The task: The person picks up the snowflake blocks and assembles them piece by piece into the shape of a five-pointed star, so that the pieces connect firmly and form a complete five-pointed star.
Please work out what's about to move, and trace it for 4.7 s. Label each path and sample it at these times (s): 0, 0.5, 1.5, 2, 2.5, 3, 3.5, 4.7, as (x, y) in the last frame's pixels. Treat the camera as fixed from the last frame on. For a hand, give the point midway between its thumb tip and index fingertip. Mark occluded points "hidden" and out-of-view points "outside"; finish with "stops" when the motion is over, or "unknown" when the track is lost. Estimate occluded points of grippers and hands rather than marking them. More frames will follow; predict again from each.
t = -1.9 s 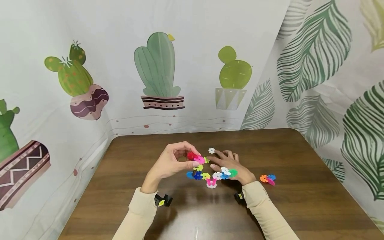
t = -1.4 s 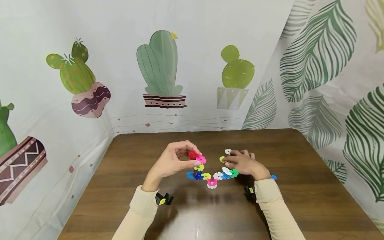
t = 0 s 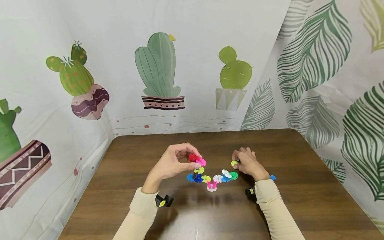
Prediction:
large multicolored snowflake block assembly: (210, 177) (210, 176) (211, 176) (211, 176) (211, 175) (212, 173) (211, 169) (215, 168)
yellow-green snowflake block: (235, 163) (231, 160) (222, 153) (215, 159) (211, 162) (212, 159) (210, 155) (211, 155)
left hand: (200, 163) (200, 163) (201, 163) (201, 163) (201, 162) (202, 159) (202, 156) (201, 154)
right hand: (235, 165) (233, 161) (222, 153) (215, 160) (212, 163) (211, 160) (211, 157) (234, 143)

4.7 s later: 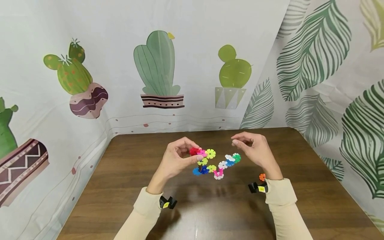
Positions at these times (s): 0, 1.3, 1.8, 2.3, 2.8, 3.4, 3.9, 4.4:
white snowflake block: hidden (238, 153) (237, 143) (226, 148) (224, 154) (222, 157) stops
right hand: (233, 142) (240, 151) (239, 142) (227, 147) (224, 153) (222, 155) (223, 158) (223, 160)

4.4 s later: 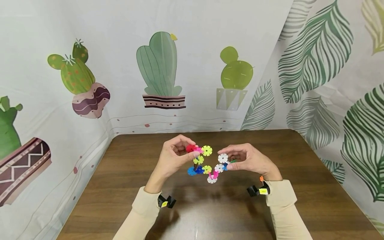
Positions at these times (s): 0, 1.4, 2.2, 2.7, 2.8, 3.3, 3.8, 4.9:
large multicolored snowflake block assembly: (210, 167) (210, 168) (211, 168) (212, 168) (212, 168) (210, 166) (212, 167) (212, 156)
yellow-green snowflake block: (207, 151) (207, 151) (207, 151) (207, 151) (207, 151) (207, 149) (208, 152) (204, 143)
right hand: (224, 161) (223, 160) (222, 163) (223, 164) (223, 164) (223, 161) (221, 154) (230, 149)

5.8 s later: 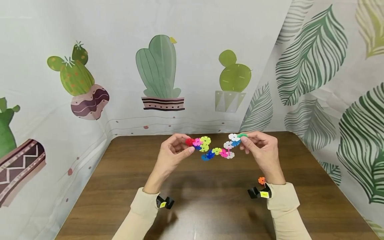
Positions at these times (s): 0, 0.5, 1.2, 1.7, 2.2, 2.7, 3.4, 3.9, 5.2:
large multicolored snowflake block assembly: (216, 149) (221, 146) (223, 145) (222, 145) (220, 146) (218, 148) (214, 150) (207, 158) (205, 166)
yellow-green snowflake block: (205, 141) (210, 137) (213, 137) (212, 136) (210, 138) (207, 140) (204, 143) hidden hidden
white snowflake block: hidden hidden (181, 150) (181, 153) (184, 140) (177, 133) (196, 143) (201, 147) (207, 155)
left hand: (192, 144) (185, 141) (183, 148) (182, 153) (183, 139) (177, 132) (196, 143) (201, 149) (208, 157)
right hand: (242, 138) (248, 136) (251, 136) (251, 136) (248, 137) (245, 138) (241, 139) (231, 145) (224, 152)

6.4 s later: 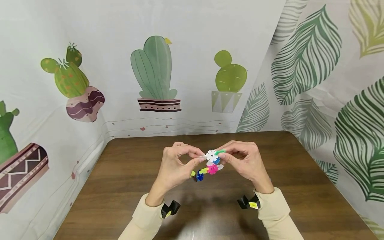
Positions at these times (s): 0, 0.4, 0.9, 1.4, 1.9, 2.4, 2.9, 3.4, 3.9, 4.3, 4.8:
large multicolored snowflake block assembly: (204, 168) (202, 169) (201, 167) (205, 156) (202, 152) (203, 153) stops
yellow-green snowflake block: hidden hidden (186, 167) (192, 149) (192, 143) (193, 143) stops
white snowflake block: (204, 157) (203, 157) (204, 154) (213, 142) (212, 142) (214, 143) (214, 143) stops
small orange, blue and pink block cluster: (260, 182) (260, 182) (260, 182) (260, 182) (260, 182) (260, 182) (260, 182) (263, 182) (260, 181) (259, 178) (257, 171)
left hand: (205, 159) (204, 159) (192, 149) (190, 153) (187, 146) (188, 147) stops
right hand: (220, 157) (219, 157) (222, 151) (231, 142) (231, 144) (244, 145) (264, 158) (264, 173) (258, 181) (258, 181) (260, 172)

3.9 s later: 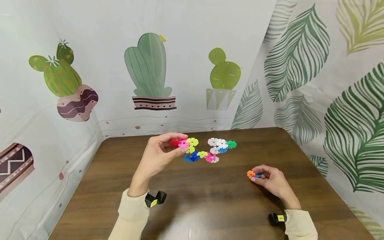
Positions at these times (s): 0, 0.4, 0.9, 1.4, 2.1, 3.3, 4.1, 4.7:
large multicolored snowflake block assembly: (203, 151) (202, 150) (202, 151) (202, 151) (202, 152) (207, 158) stops
yellow-green snowflake block: (193, 142) (192, 141) (191, 141) (191, 141) (193, 142) (201, 146) (203, 150) (201, 147)
small orange, blue and pink block cluster: (254, 175) (254, 173) (252, 166) (249, 154) (234, 129) (219, 133) (217, 137) (214, 138)
left hand: (187, 145) (186, 144) (187, 144) (187, 145) (188, 145) (196, 151) (199, 153) (196, 151)
right hand: (253, 176) (253, 176) (254, 168) (253, 155) (242, 133) (223, 138) (219, 142) (217, 144)

